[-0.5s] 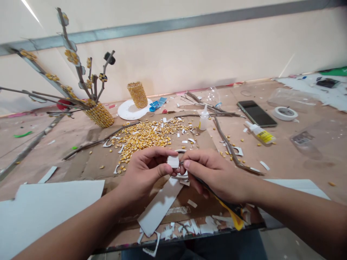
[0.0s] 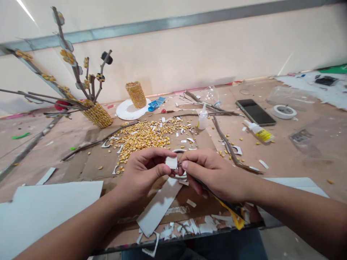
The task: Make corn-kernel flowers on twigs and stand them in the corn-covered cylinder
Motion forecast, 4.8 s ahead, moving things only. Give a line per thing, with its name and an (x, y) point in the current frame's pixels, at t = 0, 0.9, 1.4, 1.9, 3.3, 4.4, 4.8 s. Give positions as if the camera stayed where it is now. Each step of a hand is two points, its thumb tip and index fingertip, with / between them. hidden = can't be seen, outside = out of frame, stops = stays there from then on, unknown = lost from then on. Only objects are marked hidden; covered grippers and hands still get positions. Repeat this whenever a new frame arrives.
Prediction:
small white foam piece: (171, 162) (171, 165) (174, 164) (176, 167) (177, 168) (174, 163) (175, 162)
yellow and black utility knife: (215, 194) (214, 194) (213, 187) (212, 185) (207, 182) (207, 182) (205, 185)
left hand: (177, 167)/(176, 156) (173, 167)/(178, 161) (175, 166)/(179, 159) (177, 172)/(184, 163) (179, 174)/(184, 165) (180, 165)/(177, 162) (179, 165)/(178, 163)
right hand: (180, 166)/(181, 178) (178, 168)/(180, 178) (178, 167)/(180, 172) (179, 171)/(182, 174) (183, 171)/(184, 177) (176, 166)/(186, 170) (181, 169)/(189, 178)

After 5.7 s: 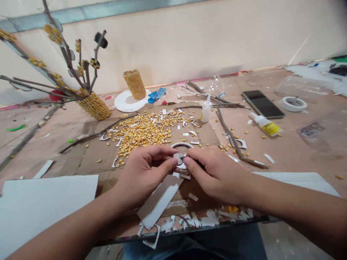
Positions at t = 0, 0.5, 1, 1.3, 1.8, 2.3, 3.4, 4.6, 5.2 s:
yellow and black utility knife: (208, 177) (208, 177) (208, 177) (209, 177) (209, 177) (209, 177) (208, 173) (222, 179) (228, 197)
left hand: (182, 162)/(183, 157) (182, 163)/(184, 158) (181, 162)/(184, 157) (182, 162)/(184, 158) (181, 162)/(180, 156) (179, 162)/(177, 161) (181, 165)/(176, 155) (183, 162)/(182, 151) (175, 165)/(172, 154)
right hand: (183, 161)/(195, 174) (183, 162)/(193, 174) (183, 163)/(192, 175) (183, 164)/(191, 175) (183, 162)/(191, 174) (182, 165)/(191, 175) (185, 166)/(191, 170) (183, 153)/(195, 162) (180, 159)/(193, 171)

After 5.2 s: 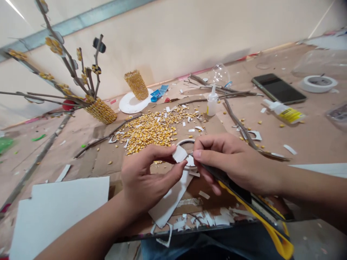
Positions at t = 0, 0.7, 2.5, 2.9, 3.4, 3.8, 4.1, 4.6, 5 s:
small white foam piece: (180, 154) (182, 156) (183, 158) (183, 158) (183, 159) (184, 160) (185, 161) (185, 161) (188, 164)
yellow and black utility knife: (242, 196) (245, 197) (251, 194) (253, 194) (246, 188) (222, 162) (222, 163) (223, 165) (217, 168)
left hand: (182, 163)/(177, 152) (183, 165)/(180, 153) (185, 168)/(181, 155) (184, 167)/(181, 155) (185, 167)/(184, 158) (191, 168)/(187, 158) (191, 169)/(189, 159) (192, 170)/(190, 160) (192, 172)/(195, 164)
right hand: (185, 157)/(201, 168) (183, 163)/(201, 171) (188, 164)/(200, 168) (188, 162)/(200, 170) (192, 152)/(205, 166) (196, 164)/(199, 167) (196, 161)/(196, 168) (199, 165)/(194, 169) (196, 170)/(195, 170)

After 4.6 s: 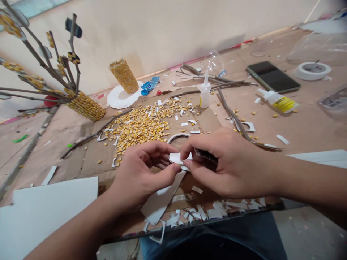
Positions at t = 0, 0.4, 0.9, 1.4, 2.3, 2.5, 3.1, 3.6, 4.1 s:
small white foam piece: (175, 158) (178, 161) (180, 161) (165, 142) (161, 140) (154, 136) (168, 150) (161, 151) (167, 144)
yellow and black utility knife: (213, 161) (207, 164) (211, 151) (211, 156) hidden hidden (195, 172) stops
thin roll of white tape: (179, 149) (179, 149) (179, 149) (179, 149) (177, 147) (183, 137) (185, 126) (197, 133) (197, 144)
left hand: (182, 167)/(181, 157) (182, 169)/(185, 160) (182, 168)/(183, 158) (175, 148)/(166, 140) (169, 146)/(165, 135) (164, 142)/(157, 132) (176, 158)/(175, 145) (170, 158)/(163, 147) (171, 153)/(168, 139)
right hand: (189, 162)/(184, 166) (187, 167)/(185, 167) (191, 151)/(192, 152) (206, 170)/(205, 169) (184, 159)/(186, 161) (184, 142)/(186, 144) (181, 141)/(182, 138) (186, 132)/(186, 131) (184, 143)/(181, 143)

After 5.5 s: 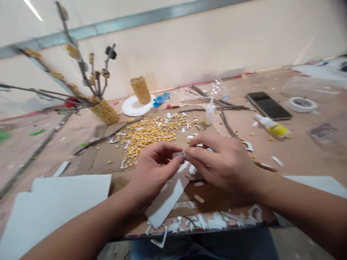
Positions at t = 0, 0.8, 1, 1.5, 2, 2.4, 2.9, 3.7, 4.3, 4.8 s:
small white foam piece: (178, 155) (186, 163) (180, 156) (180, 150) (164, 139) (162, 143) hidden hidden (186, 161) (186, 161)
yellow and black utility knife: (204, 176) (204, 176) (204, 176) (204, 176) (204, 176) (213, 180) (220, 167) (223, 152) (216, 160) (218, 162)
thin roll of white tape: (197, 160) (203, 168) (202, 161) (204, 157) (192, 149) stops
left hand: (189, 157)/(186, 154) (188, 165)/(191, 167) (188, 158)/(188, 161) (186, 150)/(183, 153) (171, 137)/(169, 133) (168, 141)/(168, 134) (188, 159)/(180, 143) (178, 168)/(179, 167) (191, 160)/(191, 156) (192, 166)/(186, 156)
right hand: (195, 158)/(189, 157) (204, 174)/(201, 171) (187, 154)/(183, 158) (193, 153)/(186, 156) (188, 157)/(175, 150) (203, 180)/(202, 173) (208, 174)/(209, 171) (196, 142)/(204, 147) (188, 163)/(194, 161) (185, 170)/(194, 162)

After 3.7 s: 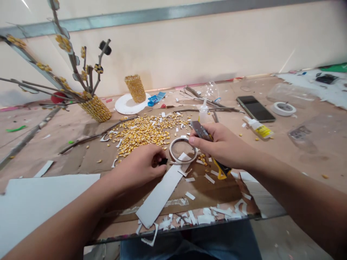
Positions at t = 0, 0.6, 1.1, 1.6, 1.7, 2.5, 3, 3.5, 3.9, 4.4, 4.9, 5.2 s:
small white foam piece: hidden (177, 160) (177, 159) (181, 165) (180, 163) (176, 157) (176, 157) (171, 152) (172, 153) (172, 153) (171, 155) (175, 159)
yellow and black utility knife: (211, 149) (204, 158) (205, 159) (206, 164) (207, 165) (203, 165) (201, 164) (205, 178) (206, 179) (208, 181) stops
left hand: (169, 166)/(170, 166) (181, 157)/(182, 154) (183, 163)/(177, 154) (180, 163)/(185, 153) (183, 165)/(183, 148) (174, 162)/(181, 149) (180, 164)/(184, 149) (177, 158)/(177, 145) (176, 160)/(178, 146) (176, 160)/(179, 147) (175, 160)/(179, 150) (178, 164)/(185, 152)
right hand: (187, 140)/(195, 146) (178, 161)/(184, 159) (176, 167)/(185, 160) (176, 170)/(185, 167) (176, 166)/(186, 164) (176, 159)/(182, 162) (179, 158)/(184, 162) (183, 151)/(183, 163) (181, 156)/(180, 163) (182, 156)/(179, 165) (180, 157)/(182, 170) (177, 158)/(185, 172)

